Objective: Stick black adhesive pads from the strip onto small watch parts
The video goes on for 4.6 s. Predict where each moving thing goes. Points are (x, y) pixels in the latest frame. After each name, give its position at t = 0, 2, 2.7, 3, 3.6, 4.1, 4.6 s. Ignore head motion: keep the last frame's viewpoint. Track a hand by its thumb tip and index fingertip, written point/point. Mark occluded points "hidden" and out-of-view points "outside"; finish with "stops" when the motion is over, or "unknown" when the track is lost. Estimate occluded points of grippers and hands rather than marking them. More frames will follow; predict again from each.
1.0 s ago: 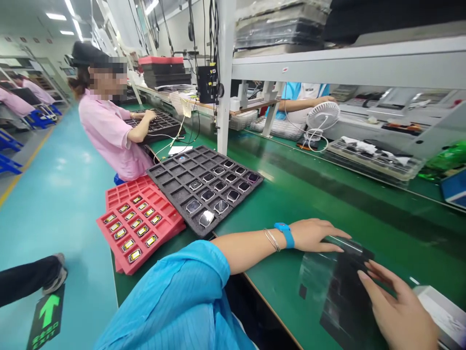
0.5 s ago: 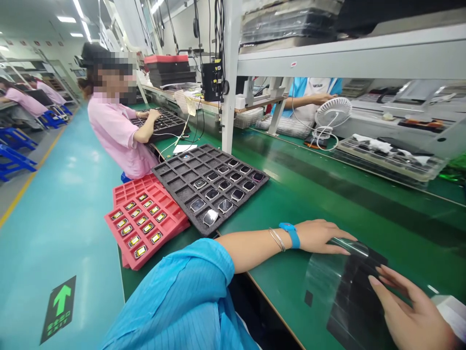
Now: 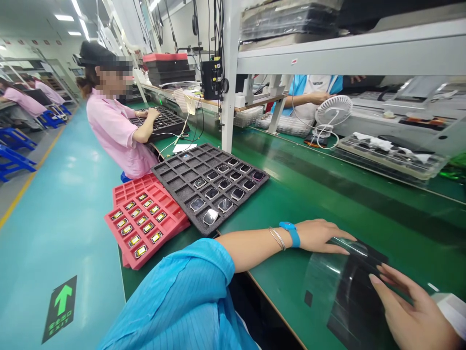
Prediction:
small watch part with yellow tab: hidden hidden outside (461, 338) (402, 313) outside outside
clear strip of black adhesive pads: (351, 296) (356, 309) stops
left hand: (351, 256)/(357, 241) (339, 245)/(339, 227) (387, 278)/(390, 252) (414, 323)/(409, 282) (368, 271)/(367, 241) (396, 297)/(387, 231) (428, 292)/(390, 234)

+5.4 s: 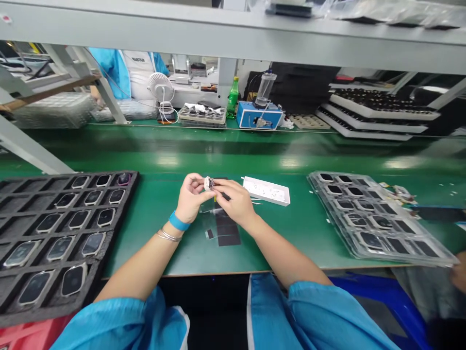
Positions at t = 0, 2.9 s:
small watch part with yellow tab: (208, 184) (249, 199)
left hand: (217, 193)/(200, 179) (298, 232)/(304, 226)

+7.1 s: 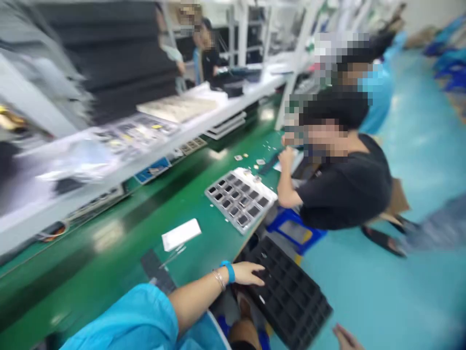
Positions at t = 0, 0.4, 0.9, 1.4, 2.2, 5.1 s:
stack of black foam trays: (106, 66) (106, 66) (106, 66) (117, 49) (97, 22) outside
left hand: (270, 287)/(270, 265) (49, 94)/(56, 93) (77, 98)/(76, 106) unknown
right hand: (332, 318)/(334, 324) (230, 104)/(232, 102) (190, 69)/(188, 73) (171, 76)/(172, 81) (177, 79)/(174, 68) (212, 52)/(199, 82)

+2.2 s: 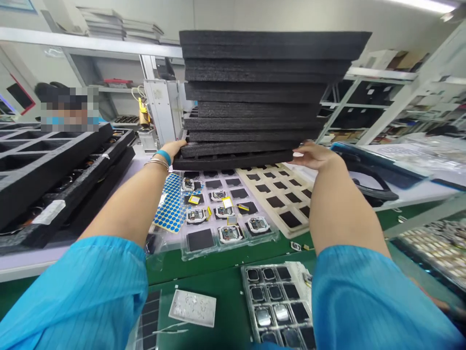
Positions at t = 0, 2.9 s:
left hand: (189, 145)/(187, 144) (134, 192)/(136, 188)
right hand: (293, 153)/(296, 141) outside/(391, 276)

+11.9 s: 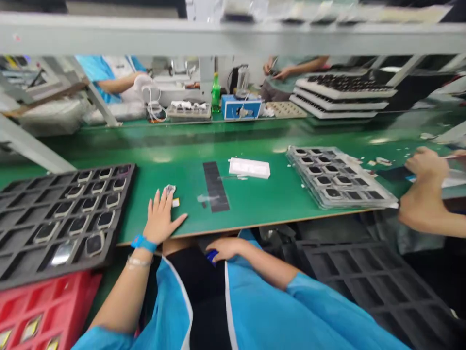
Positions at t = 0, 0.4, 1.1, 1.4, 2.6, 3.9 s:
small watch part with yellow tab: (170, 191) (170, 191) (174, 195) (193, 184) (213, 185) (199, 182)
left hand: (185, 216)/(172, 192) (151, 217)/(138, 195) (160, 190)/(171, 185) (188, 185)/(194, 173) (211, 182)/(214, 176) (198, 178)/(198, 176)
right hand: (206, 262)/(204, 253) (199, 210)/(197, 203) (170, 200)/(163, 184) (194, 190)/(189, 175) (212, 172)/(210, 171) (203, 207)/(203, 207)

